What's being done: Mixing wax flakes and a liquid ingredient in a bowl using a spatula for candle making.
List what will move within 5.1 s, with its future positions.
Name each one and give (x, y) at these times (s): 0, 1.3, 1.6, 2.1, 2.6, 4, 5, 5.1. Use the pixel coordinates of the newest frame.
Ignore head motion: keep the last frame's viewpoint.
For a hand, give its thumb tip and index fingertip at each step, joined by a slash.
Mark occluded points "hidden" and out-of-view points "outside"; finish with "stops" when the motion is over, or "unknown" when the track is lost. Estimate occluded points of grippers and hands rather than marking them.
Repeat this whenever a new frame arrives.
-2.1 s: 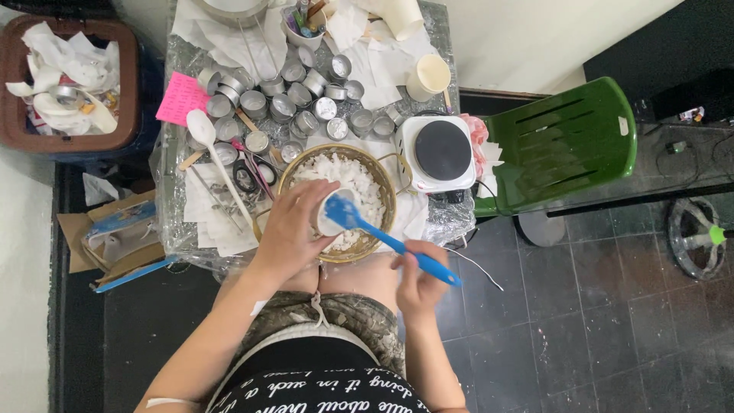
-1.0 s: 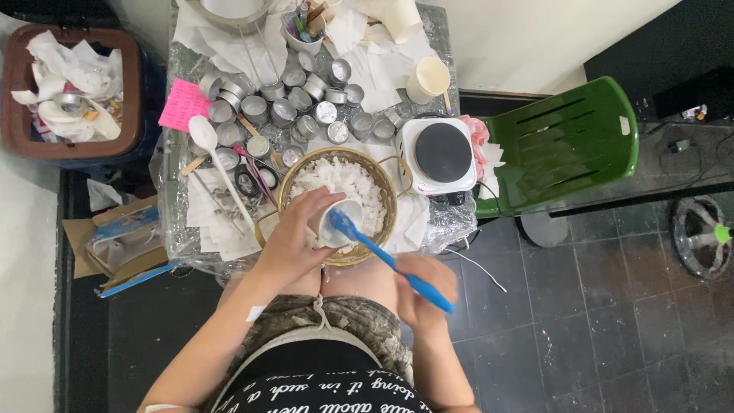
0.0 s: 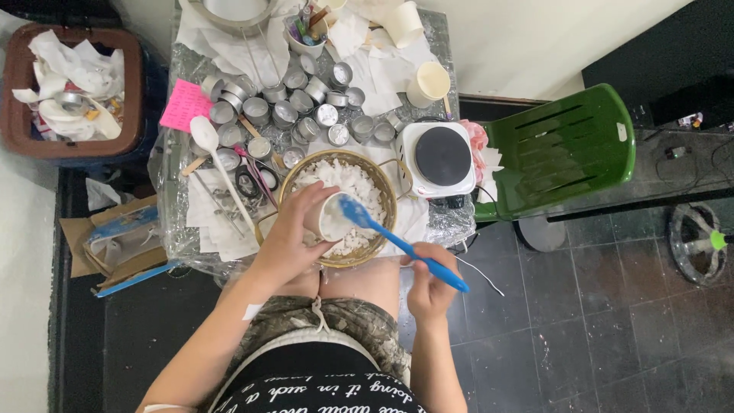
blue spatula: (404, 245) (408, 227) (433, 239) (413, 227) (407, 220) (387, 217) (441, 248) (445, 235)
white paper cup: (331, 217) (297, 186) (306, 194) (294, 189) (303, 194) (302, 190) (346, 204) (346, 205)
left hand: (339, 245)/(318, 184) (296, 217)/(307, 171) (315, 224)/(297, 166) (309, 212)/(262, 153) (321, 221)/(291, 168) (321, 215)/(285, 162) (360, 235)/(328, 171) (357, 236)/(325, 171)
right hand: (417, 260)/(417, 251) (415, 235)/(411, 231) (447, 239)/(442, 237) (431, 230)/(429, 227) (434, 226)/(427, 223) (405, 216)/(401, 216) (455, 276)/(464, 258) (470, 262)/(473, 249)

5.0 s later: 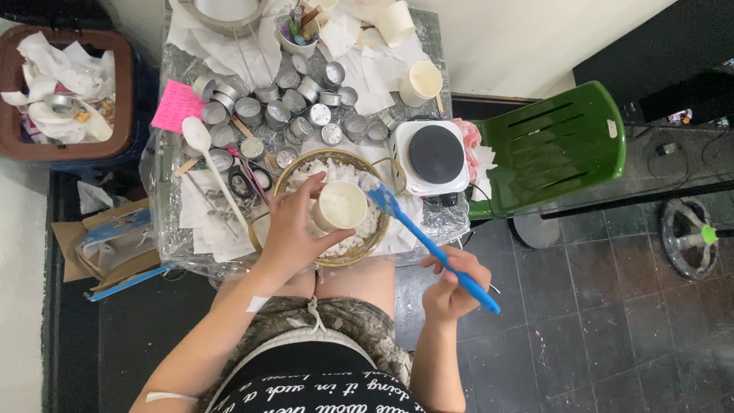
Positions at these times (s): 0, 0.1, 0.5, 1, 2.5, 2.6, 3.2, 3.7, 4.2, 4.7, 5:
blue spatula: (434, 249) (438, 236) (415, 222) (348, 247) (399, 227) (428, 236) (372, 245) (428, 244) (409, 242) (382, 225) (414, 226)
white paper cup: (339, 206) (339, 208) (288, 200) (289, 195) (277, 189) (277, 190) (279, 190) (317, 213) (300, 203) stops
left hand: (353, 237)/(321, 174) (351, 239)/(319, 175) (305, 227)/(255, 176) (307, 221)/(259, 174) (298, 208)/(249, 172) (298, 208)/(250, 171) (300, 209)/(253, 172) (334, 242)/(298, 186) (317, 230)/(273, 177) (306, 221)/(262, 175) (312, 230)/(270, 178)
right hand: (448, 276)/(457, 259) (463, 262)/(465, 249) (424, 229)/(429, 224) (352, 266)/(349, 259) (428, 220)/(415, 239) (457, 228)/(438, 247) (401, 245)/(388, 245) (466, 266)/(454, 258) (433, 247)/(422, 245) (414, 227)/(403, 228) (452, 237)/(439, 235)

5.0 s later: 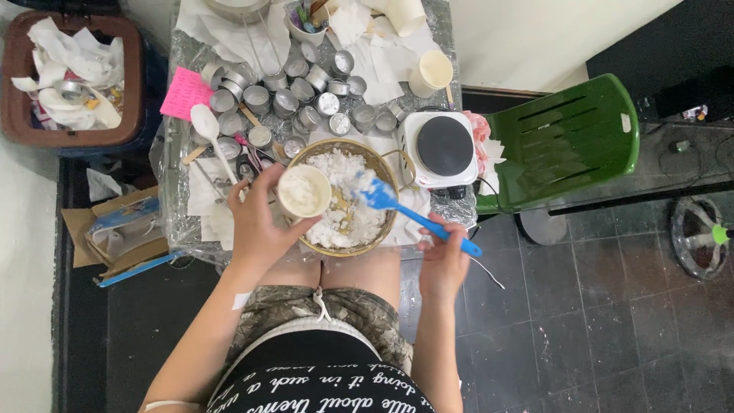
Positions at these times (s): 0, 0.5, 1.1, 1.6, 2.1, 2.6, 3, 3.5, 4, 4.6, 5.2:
blue spatula: (421, 219) (411, 246) (426, 248) (418, 215) (406, 213) (377, 237) (402, 230) (409, 259) (420, 221) (377, 222) (390, 219)
white paper cup: (303, 193) (331, 201) (331, 200) (303, 188) (292, 184) (294, 184) (297, 184) (340, 205) (304, 189) (292, 185) (297, 188)
left hand: (319, 221)/(278, 168) (343, 230)/(310, 172) (326, 226)/(322, 175) (316, 214)/(276, 165) (306, 205)/(268, 164) (308, 205)/(268, 163) (312, 206)/(269, 165) (354, 232)/(317, 173) (320, 215)/(271, 165) (311, 206)/(252, 166) (315, 213)/(262, 168)
right hand: (460, 231)/(446, 230) (436, 284)/(430, 275) (458, 276)/(449, 267) (438, 218)/(431, 217) (434, 217)/(427, 214) (393, 229)/(394, 235) (427, 234)/(423, 234) (415, 294)/(426, 285) (450, 223)/(449, 221) (393, 225)/(395, 225) (417, 227)/(412, 229)

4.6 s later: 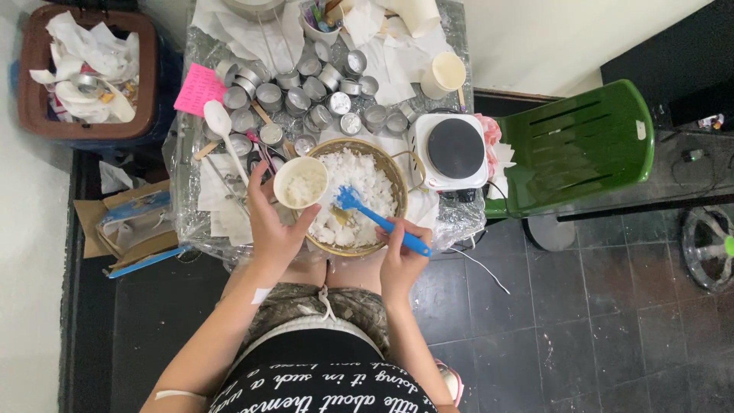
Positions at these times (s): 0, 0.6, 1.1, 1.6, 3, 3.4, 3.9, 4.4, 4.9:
blue spatula: (384, 223) (397, 220) (404, 253) (427, 220) (382, 138) (360, 98) (356, 98) (387, 110) (408, 124)
white paper cup: (300, 184) (305, 187) (330, 194) (327, 188) (302, 150) (299, 148) (300, 150) (303, 157) (307, 156)
gold metal bowl of wax flakes: (349, 196) (349, 196) (349, 196) (349, 196) (344, 173) (346, 170) (347, 169) (350, 174) (349, 178)
left hand: (319, 205)/(261, 165) (323, 212)/(271, 166) (345, 221)/(302, 170) (343, 215)/(301, 156) (315, 173)/(260, 119) (307, 172)/(254, 116) (308, 174)/(256, 117) (315, 182)/(260, 123) (316, 178)/(270, 124)
right hand: (399, 226)/(402, 226) (424, 228)/(419, 230) (414, 277)/(423, 280) (450, 225)/(453, 225) (402, 130)/(398, 130) (366, 72)/(358, 83) (360, 69)/(352, 90) (392, 96)/(395, 99) (406, 97)/(410, 103)

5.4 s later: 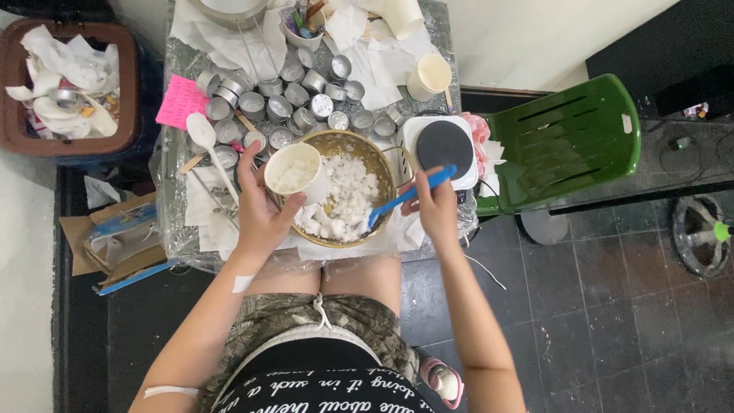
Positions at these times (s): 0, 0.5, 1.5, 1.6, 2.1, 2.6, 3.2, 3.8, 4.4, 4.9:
blue spatula: (411, 194) (386, 215) (397, 228) (398, 223) (402, 231) (406, 229) (397, 218) (414, 232) (413, 226) (425, 226)
white paper cup: (296, 171) (294, 170) (295, 176) (297, 179) (334, 200) (297, 177) (294, 179) (338, 199) (335, 197) (332, 191)
left hand: (305, 192)/(255, 142) (304, 191)/(254, 144) (309, 197)/(253, 150) (312, 202)/(258, 152) (348, 226)/(307, 168) (315, 198)/(264, 153) (310, 200)/(256, 155) (350, 225)/(311, 168) (348, 222)/(312, 165) (343, 215)/(308, 160)
right hand: (421, 173)/(419, 180) (413, 200)/(408, 211) (424, 231)/(416, 229) (433, 231)/(423, 228) (402, 258)/(414, 248) (425, 227)/(422, 227) (425, 223)/(418, 219) (436, 257)/(440, 249) (446, 244)/(444, 240) (471, 246)/(462, 239)

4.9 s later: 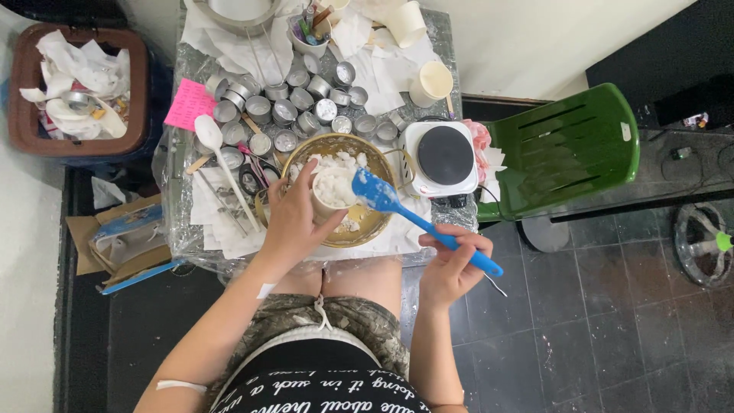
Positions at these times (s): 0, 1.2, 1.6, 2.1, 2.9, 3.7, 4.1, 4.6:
blue spatula: (427, 225) (415, 219) (402, 224) (401, 230) (416, 210) (417, 209) (403, 211) (424, 210)
white paper cup: (335, 190) (308, 195) (324, 202) (332, 209) (332, 195) (330, 194) (340, 199) (335, 195)
left hand: (345, 214)/(312, 160) (322, 221)/(282, 168) (328, 227)/(313, 178) (343, 235)/(320, 169) (344, 218)/(312, 150) (342, 217)/(309, 149) (345, 222)/(325, 155) (344, 219)/(320, 155)
right hand: (471, 245)/(462, 239) (436, 216)/(432, 216) (425, 223)/(421, 224) (430, 227)/(423, 227) (450, 206)/(438, 208) (456, 205)/(442, 208) (424, 202)/(419, 206) (465, 205)/(453, 208)

